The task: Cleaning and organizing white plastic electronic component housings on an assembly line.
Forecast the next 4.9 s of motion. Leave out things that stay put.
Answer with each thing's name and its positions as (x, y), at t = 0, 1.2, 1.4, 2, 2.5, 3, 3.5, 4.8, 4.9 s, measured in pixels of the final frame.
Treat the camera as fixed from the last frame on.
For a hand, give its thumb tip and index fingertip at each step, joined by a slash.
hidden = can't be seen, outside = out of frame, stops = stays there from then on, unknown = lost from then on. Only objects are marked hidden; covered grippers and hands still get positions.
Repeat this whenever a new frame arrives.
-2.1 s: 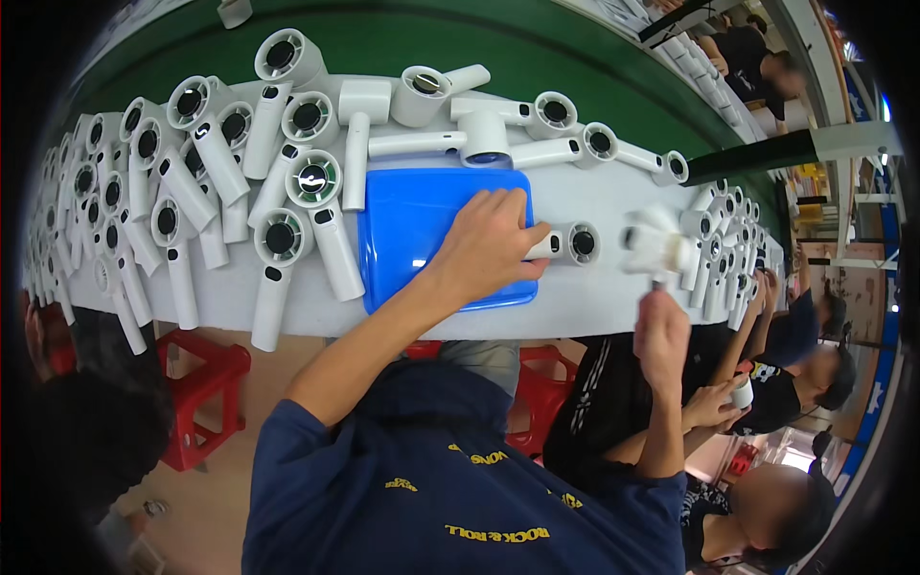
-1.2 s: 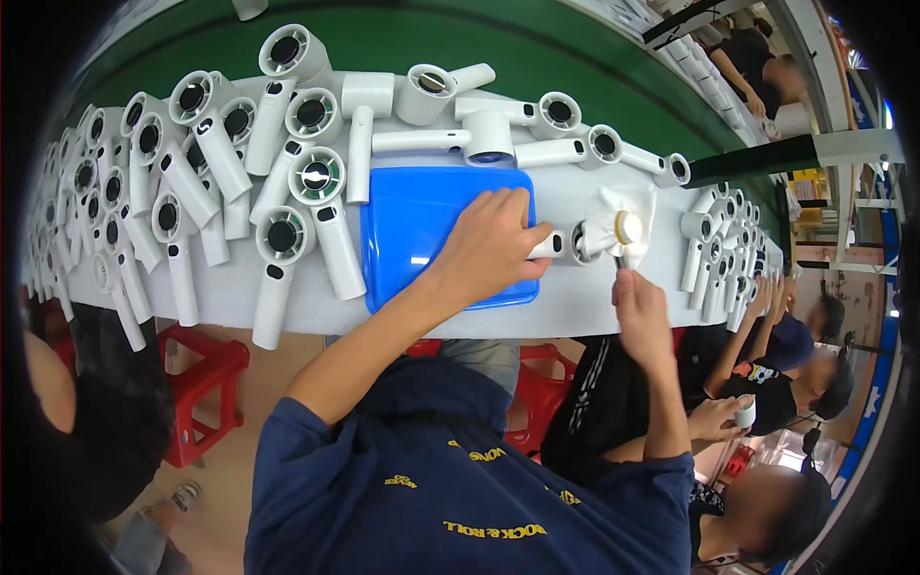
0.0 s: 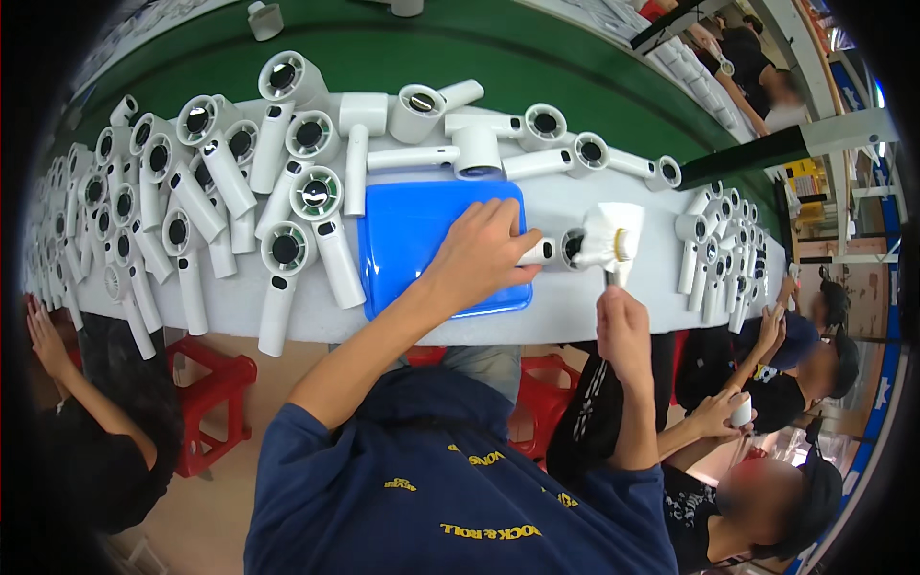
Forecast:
mallet with white cloth-wrapped head: (612, 270) (605, 270) (606, 258) (601, 256) (601, 252) (601, 256) (602, 256) (605, 250) (607, 249)
white handheld fan housing: (549, 250) (486, 263) (423, 148) (415, 127) (465, 187) (465, 202) (465, 202) (472, 210) (356, 203)
left hand: (534, 268)/(542, 240) (482, 295)/(486, 246) (427, 194)/(416, 141) (413, 152)/(415, 113) (459, 212)/(475, 172) (441, 109)/(434, 81) (438, 146)/(430, 107) (463, 236)/(460, 193) (357, 236)/(316, 183)
right hand: (617, 288)/(605, 311) (605, 272)/(576, 265) (604, 262)/(584, 261) (596, 267)/(581, 271) (596, 267)/(586, 273) (596, 267)/(588, 271) (597, 268)/(592, 275) (603, 259)/(596, 261) (603, 260)/(592, 254)

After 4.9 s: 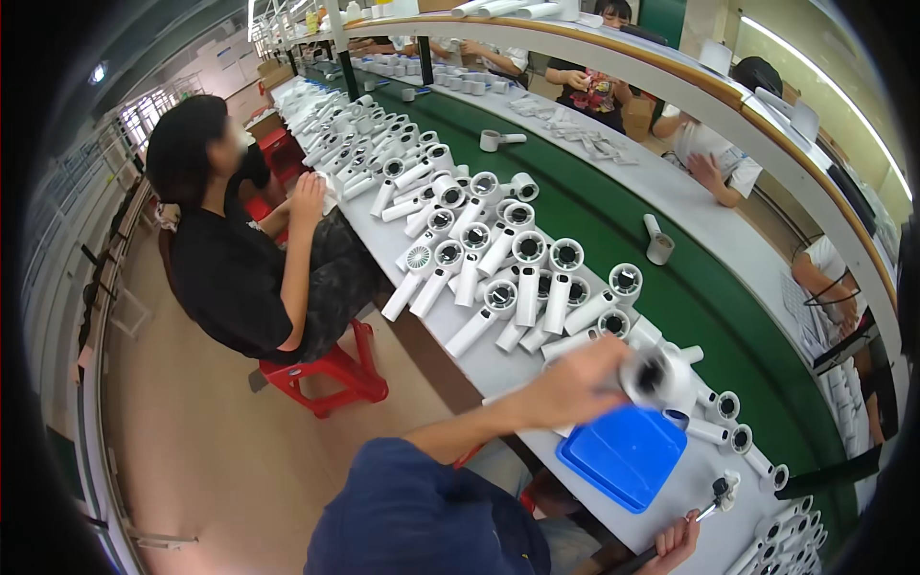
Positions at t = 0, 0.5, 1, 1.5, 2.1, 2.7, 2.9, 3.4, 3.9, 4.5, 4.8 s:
mallet with white cloth-wrapped head: (706, 512) (706, 513) (702, 507) (696, 526) outside (641, 573) (653, 560) (677, 554) (712, 543) (715, 521) (712, 518)
white handheld fan housing: (628, 382) (372, 223) (358, 231) hidden hidden hidden hidden hidden hidden hidden hidden
white handheld fan housing: hidden hidden hidden (773, 542) (762, 543) (698, 498) (696, 496) (688, 484) stops
left hand: (624, 397)/(631, 360) (395, 218)/(375, 231) (380, 231)/(364, 244) (707, 419)/(723, 413) (734, 569)/(742, 564) (659, 493)/(683, 483) (664, 494)/(683, 479) stops
right hand: (698, 518)/(694, 511) (701, 517)/(698, 507) (695, 518)/(693, 508) (678, 526)/(673, 528) outside (634, 570)/(623, 565) (646, 557)/(635, 551) (671, 557)/(654, 552) (704, 546)/(681, 559) (711, 526)/(689, 549) (713, 526)/(691, 549)

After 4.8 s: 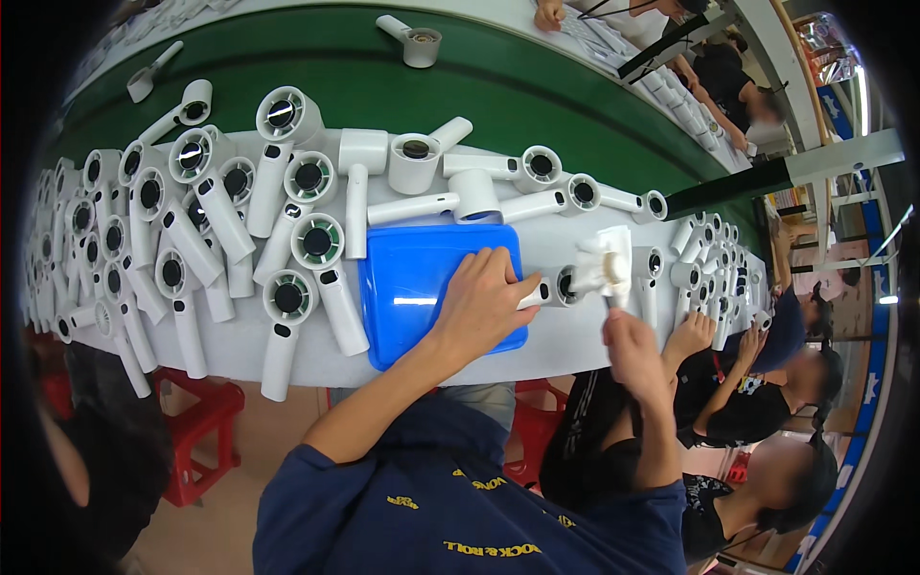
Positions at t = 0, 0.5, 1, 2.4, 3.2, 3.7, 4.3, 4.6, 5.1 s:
mallet with white cloth-wrapped head: (612, 298) (672, 306) (606, 323) (579, 294) (550, 394) (561, 429) (595, 335) (638, 335) (600, 317)
white handheld fan housing: (548, 290) (550, 294) (547, 296) (75, 322) hidden hidden hidden hidden hidden
white handheld fan housing: (648, 279) (648, 279) (648, 279) (648, 279) (648, 279) (629, 264) (546, 293) stops
left hand: (534, 308)/(541, 280) (533, 313)/(542, 281) (534, 312)/(541, 283) (98, 314)/(100, 317) (430, 206)/(462, 165) (628, 300)/(632, 284) (532, 310)/(534, 285) (531, 311)/(542, 286) (533, 314)/(542, 286)
right hand: (621, 309)/(614, 340) (647, 319)/(635, 341) (615, 333)/(609, 358) (592, 292)/(579, 320) (553, 401)/(539, 424) (568, 431)/(550, 452) (597, 347)/(582, 372) (631, 344)/(615, 367) (607, 330)/(603, 351)

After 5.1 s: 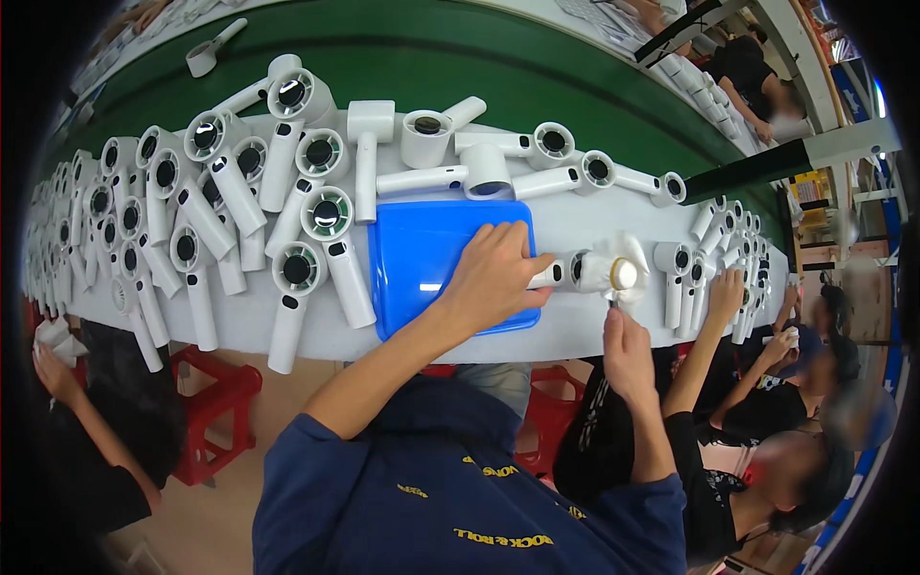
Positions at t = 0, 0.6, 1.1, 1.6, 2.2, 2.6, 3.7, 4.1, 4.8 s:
mallet with white cloth-wrapped head: (615, 299) (645, 280) (671, 287) (621, 302) (652, 342) (666, 356) (641, 301) (684, 296) (668, 294)
white handheld fan housing: (558, 272) (561, 273) (559, 271) (561, 271) (565, 330) (566, 358) (571, 276) stops
left hand: (545, 292)/(555, 263) (547, 292)/(555, 264) (543, 288)/(553, 260) (546, 289)/(553, 258) (543, 348)/(570, 312) (540, 362)/(575, 327) (556, 295)/(567, 267) stops
right hand: (622, 313)/(617, 335) (652, 289)/(640, 319) (661, 304)/(649, 334) (627, 312)/(618, 336) (634, 357)/(611, 314) (648, 385)/(619, 336) (643, 313)/(630, 336) (676, 308)/(656, 342) (662, 306)/(642, 325)

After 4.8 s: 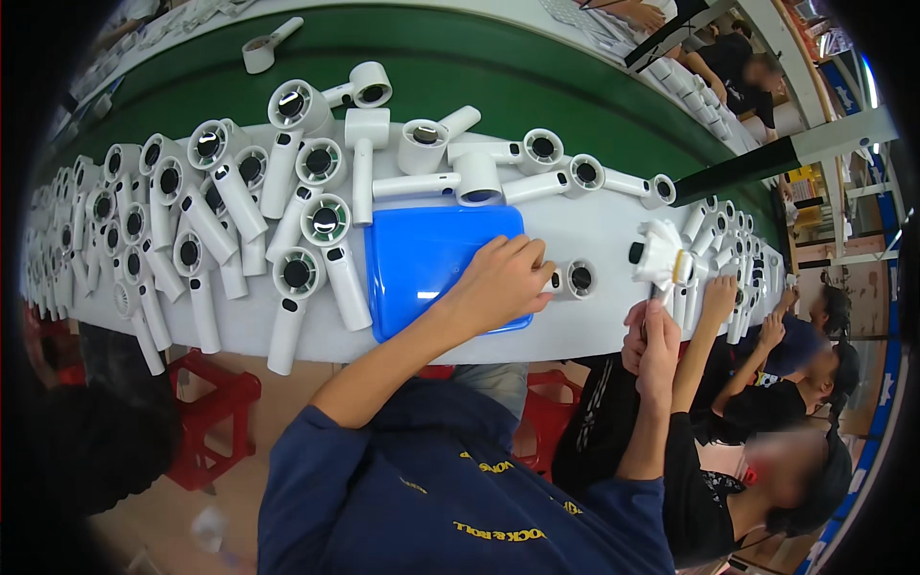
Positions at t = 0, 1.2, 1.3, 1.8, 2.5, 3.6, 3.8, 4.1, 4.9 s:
mallet with white cloth-wrapped head: (657, 292) (614, 280) (611, 273) (608, 277) (596, 305) (584, 388) (605, 349) (603, 315) (611, 298)
white handheld fan housing: (558, 280) (309, 355) (277, 344) (92, 332) hidden hidden hidden hidden hidden
white handheld fan housing: hidden hidden hidden hidden hidden (593, 278) (576, 284) (562, 279) (543, 273)
left hand: (547, 299)/(557, 272) (315, 374)/(308, 356) (276, 353)/(270, 339) (94, 307)/(111, 320) (82, 295)/(81, 303) (566, 285)/(572, 257) (544, 296)/(554, 267) stops
right hand: (651, 303)/(633, 322) (611, 280)/(593, 275) (608, 278)/(592, 274) (602, 284)/(586, 274) (575, 325)/(570, 320) (567, 401)/(562, 399) (598, 359)/(579, 361) (610, 323)/(593, 339) (614, 312)/(615, 335)

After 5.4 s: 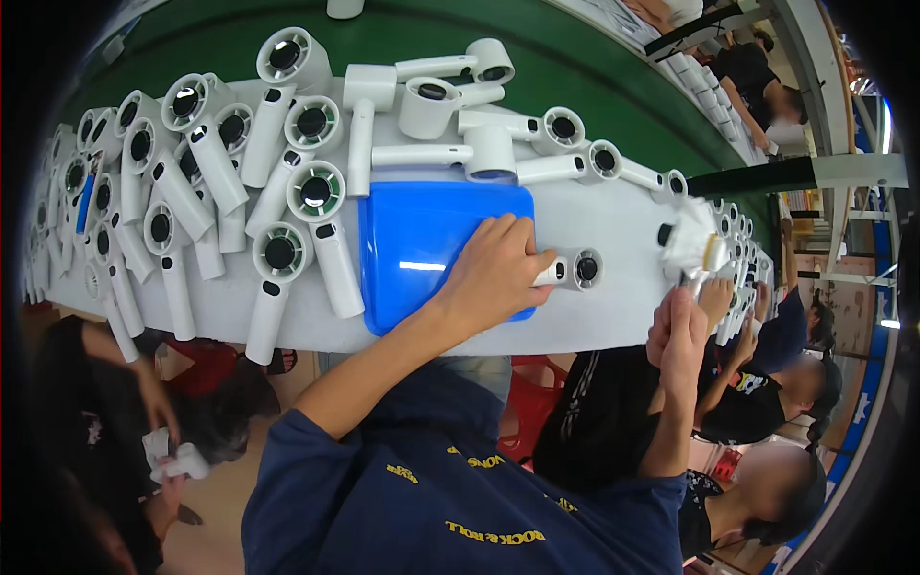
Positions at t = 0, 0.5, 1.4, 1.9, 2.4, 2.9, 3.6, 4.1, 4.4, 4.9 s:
mallet with white cloth-wrapped head: (687, 277) (633, 299) (658, 337) (659, 346) (620, 274) (612, 266) (602, 297) (573, 392) (578, 416) (610, 364)
white handheld fan housing: (562, 270) (562, 269) (568, 305) (563, 332) (467, 312) (49, 311) hidden hidden hidden hidden
white handheld fan housing: (679, 283) (679, 283) (679, 283) (679, 283) (679, 283) (679, 283) (679, 283) (679, 283) (669, 270) (580, 265)
left hand: (546, 288)/(556, 259) (544, 287)/(555, 259) (545, 329)/(569, 288) (545, 349)/(576, 315) (471, 356)/(470, 295) (52, 286)/(62, 301) (78, 266)/(85, 288) (673, 313)/(697, 302) (674, 306)/(674, 286) (571, 289)/(582, 254)
right hand: (666, 294)/(651, 327) (635, 311)/(629, 337) (639, 337)/(629, 303) (636, 363)/(628, 315) (616, 282)/(592, 266) (613, 275)/(601, 271) (590, 312)/(588, 307) (553, 406)/(549, 405) (562, 423)/(556, 422) (597, 370)/(582, 373)

